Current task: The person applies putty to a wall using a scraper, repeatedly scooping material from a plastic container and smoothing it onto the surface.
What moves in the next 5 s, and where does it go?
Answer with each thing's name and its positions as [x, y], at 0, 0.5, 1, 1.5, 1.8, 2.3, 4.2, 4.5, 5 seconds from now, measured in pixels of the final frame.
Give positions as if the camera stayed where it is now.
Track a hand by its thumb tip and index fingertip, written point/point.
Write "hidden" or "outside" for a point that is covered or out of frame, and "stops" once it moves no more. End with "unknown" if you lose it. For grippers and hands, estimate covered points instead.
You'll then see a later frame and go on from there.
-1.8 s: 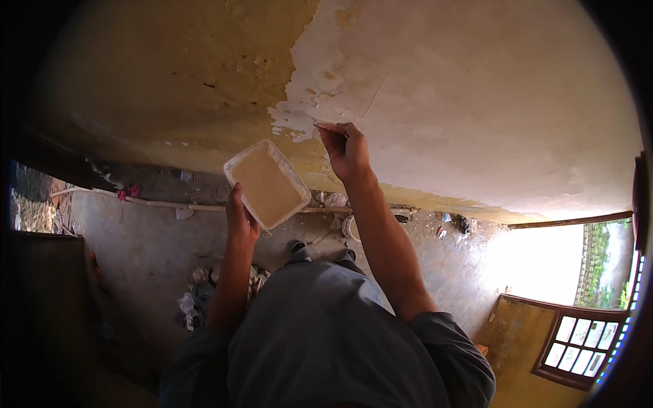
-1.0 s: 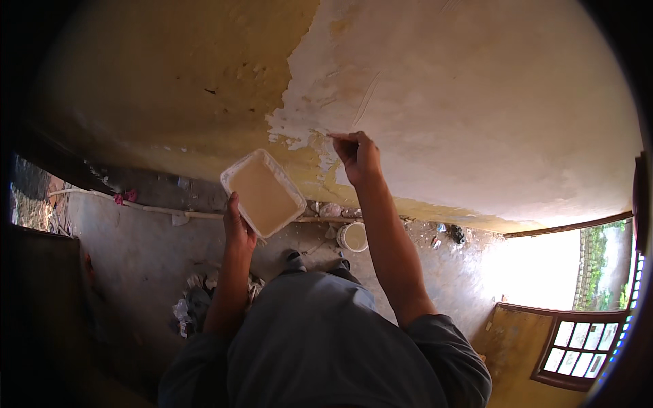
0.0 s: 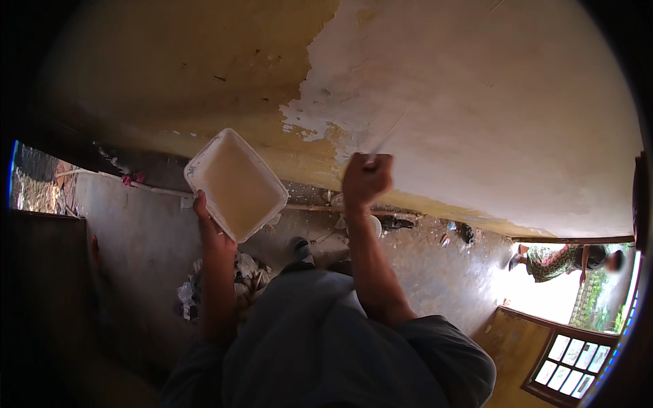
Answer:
white rectangular plastic putty container: [236, 185] [240, 188] [235, 188] [235, 193] [238, 190] [283, 183] [268, 186] [278, 183] [278, 199]
flat putty scraper with red grip: [373, 159] [446, 143] [410, 145] [405, 165] [296, 151] [403, 151] hidden [382, 150] [480, 37]
left hand: [198, 192]/[214, 178] [203, 194]/[218, 180] [193, 195]/[210, 181] [197, 196]/[213, 182] [203, 195]/[218, 183] [249, 180]/[261, 172] [232, 190]/[245, 179] [243, 185]/[256, 175] [244, 200]/[258, 185]
right hand: [360, 149]/[364, 159] [410, 133]/[408, 139] [357, 136]/[357, 142] [384, 161]/[383, 168] [299, 171]/[300, 170] [405, 149]/[408, 149] unknown

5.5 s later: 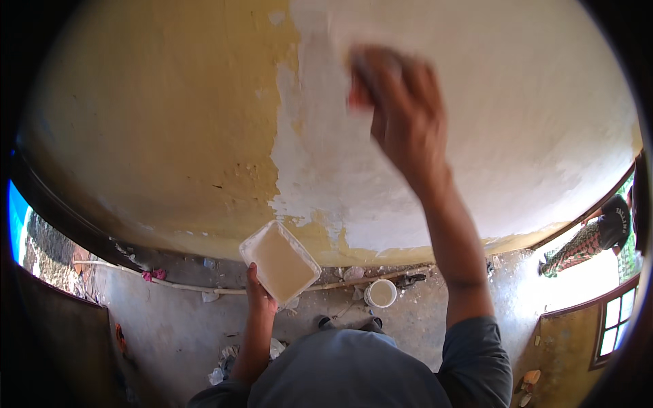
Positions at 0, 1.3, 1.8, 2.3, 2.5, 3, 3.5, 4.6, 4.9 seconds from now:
white rectangular plastic putty container: [280, 262] [284, 271] [284, 269] [282, 268] [289, 265] [345, 254] [357, 260] [311, 254] [307, 258]
flat putty scraper with red grip: [375, 63] [418, 221] [319, 197] [331, 201] [348, 243] [373, 254] [359, 250] [420, 201] [431, 220]
left hand: [252, 265]/[264, 255] [256, 271]/[268, 263] [253, 271]/[266, 261] [254, 271]/[267, 263] [263, 264]/[274, 258] [326, 247]/[337, 246] [341, 251]/[346, 249] [285, 249]/[294, 243] [280, 253]/[290, 248]
right hand: [353, 101]/[353, 76] [412, 230]/[418, 227] [320, 220]/[319, 213] [324, 213]/[324, 205] [351, 247]/[350, 243] [384, 240]/[389, 231] [361, 250]/[371, 238] [429, 200]/[425, 199] [437, 222]/[435, 219]

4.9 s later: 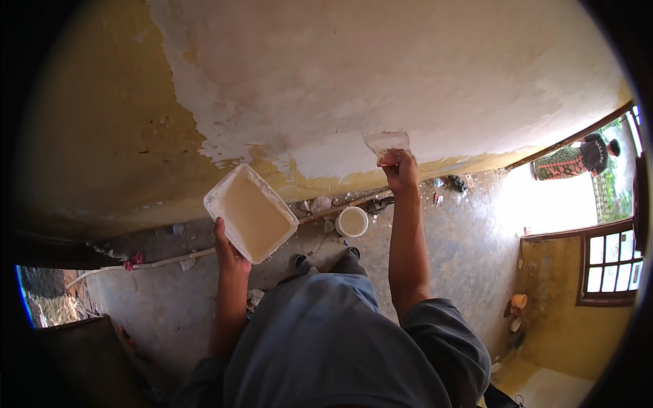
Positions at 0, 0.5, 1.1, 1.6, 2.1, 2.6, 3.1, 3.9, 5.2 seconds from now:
white rectangular plastic putty container: [251, 213] [262, 212] [283, 213] [263, 203] [250, 207] [251, 206] [269, 211] [264, 209] [298, 194]
flat putty scraper with red grip: [388, 146] [396, 138] [426, 145] [333, 141] [436, 131] [294, 152] [445, 129] [314, 153] [302, 176]
left hand: [219, 218]/[233, 206] [232, 213]/[244, 202] [255, 216]/[261, 206] [232, 208]/[243, 197] [218, 207]/[231, 199] [220, 207]/[235, 199] [238, 210]/[251, 203] [234, 211]/[246, 203] [273, 187]/[282, 184]
right hand: [396, 147]/[392, 144] [413, 134]/[411, 134] [428, 155]/[428, 146] [338, 161]/[340, 151] [438, 137]/[439, 131] [305, 158]/[307, 155] [450, 133]/[448, 130] [320, 161]/[318, 150] [301, 169]/[305, 154]

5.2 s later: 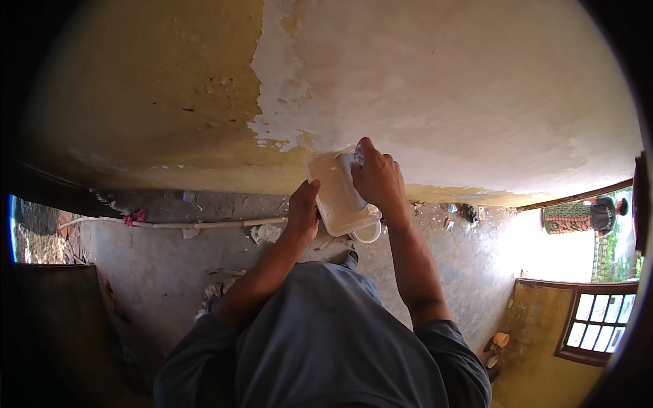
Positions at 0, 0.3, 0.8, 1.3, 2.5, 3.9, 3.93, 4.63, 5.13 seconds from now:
white rectangular plastic putty container: [340, 191] [337, 188] [333, 183] [333, 182] [336, 184] [345, 197] [345, 196] [305, 177] [276, 181]
flat putty scraper with red grip: [351, 175] [336, 177] [336, 174] [335, 171] [346, 172] [364, 184] [362, 185] [347, 173] outside
left hand: [317, 179]/[325, 178] [316, 178]/[324, 175] [314, 175]/[320, 169] [316, 174]/[322, 169] [317, 179]/[321, 172] [324, 185]/[329, 180] [324, 185]/[329, 180] [275, 171]/[286, 167] [246, 180]/[256, 173]
right hand: [352, 168]/[358, 154] [344, 170]/[351, 156] [346, 169]/[348, 153] [340, 171]/[346, 158] [353, 165]/[359, 153] [364, 171]/[374, 164] [365, 172]/[374, 166] [369, 170]/[370, 171] outside

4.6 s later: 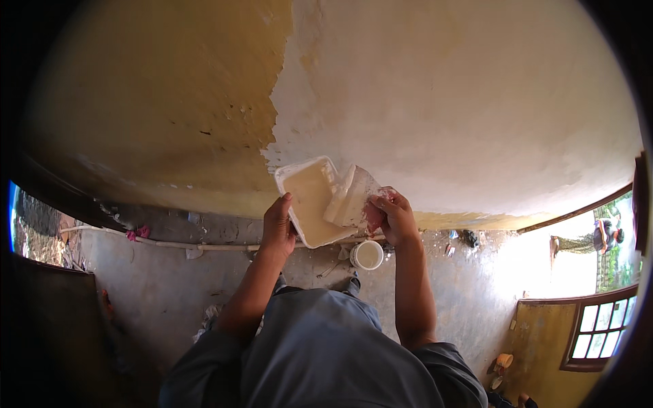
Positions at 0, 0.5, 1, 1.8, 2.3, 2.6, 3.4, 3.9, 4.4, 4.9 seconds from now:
white rectangular plastic putty container: [315, 202] [287, 206] [275, 208] [274, 209] [279, 208] [277, 211] [276, 215] [280, 210] stops
flat putty scraper with red grip: [354, 199] [403, 20] outside hidden outside outside [197, 44] hidden hidden outside
left hand: [288, 195]/[297, 192] [259, 203]/[268, 197] [246, 208]/[255, 201] [247, 210]/[257, 203] [249, 207]/[259, 201] [248, 210]/[257, 205] [251, 210]/[259, 205] [252, 209]/[259, 204] [252, 206]/[261, 200] [253, 206]/[263, 199]
right hand: [374, 195]/[375, 196] [442, 38]/[437, 42] unknown

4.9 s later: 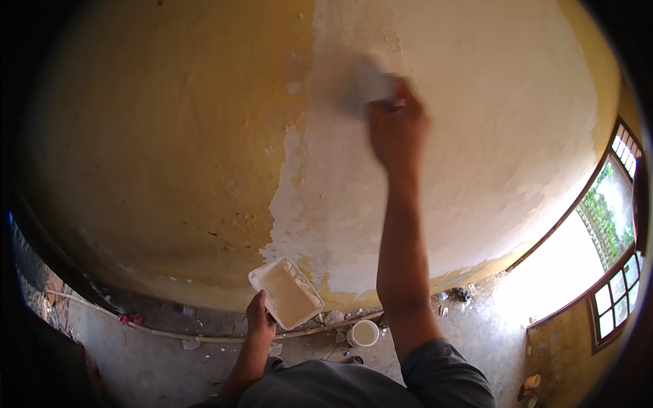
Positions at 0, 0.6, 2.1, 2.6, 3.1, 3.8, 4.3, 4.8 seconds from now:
white rectangular plastic putty container: [287, 293] [282, 291] [312, 289] [314, 291] [316, 291] [295, 286] [226, 304] [236, 321]
flat putty scraper with red grip: [377, 85] [304, 60] [306, 280] [307, 282] [313, 282] [333, 275] [306, 289] [317, 289]
left hand: [261, 293]/[267, 288] [258, 292]/[264, 286] [295, 284]/[300, 282] [295, 285]/[302, 284] [300, 285]/[303, 283] [271, 284]/[279, 282] [203, 306]/[210, 302] [212, 321]/[220, 317]
right hand: [403, 103]/[405, 88] [318, 83]/[321, 63] [317, 282]/[319, 272] [316, 286]/[320, 277] [318, 285]/[326, 283] [346, 272]/[347, 273] [309, 293]/[309, 295] [321, 291]/[321, 290]

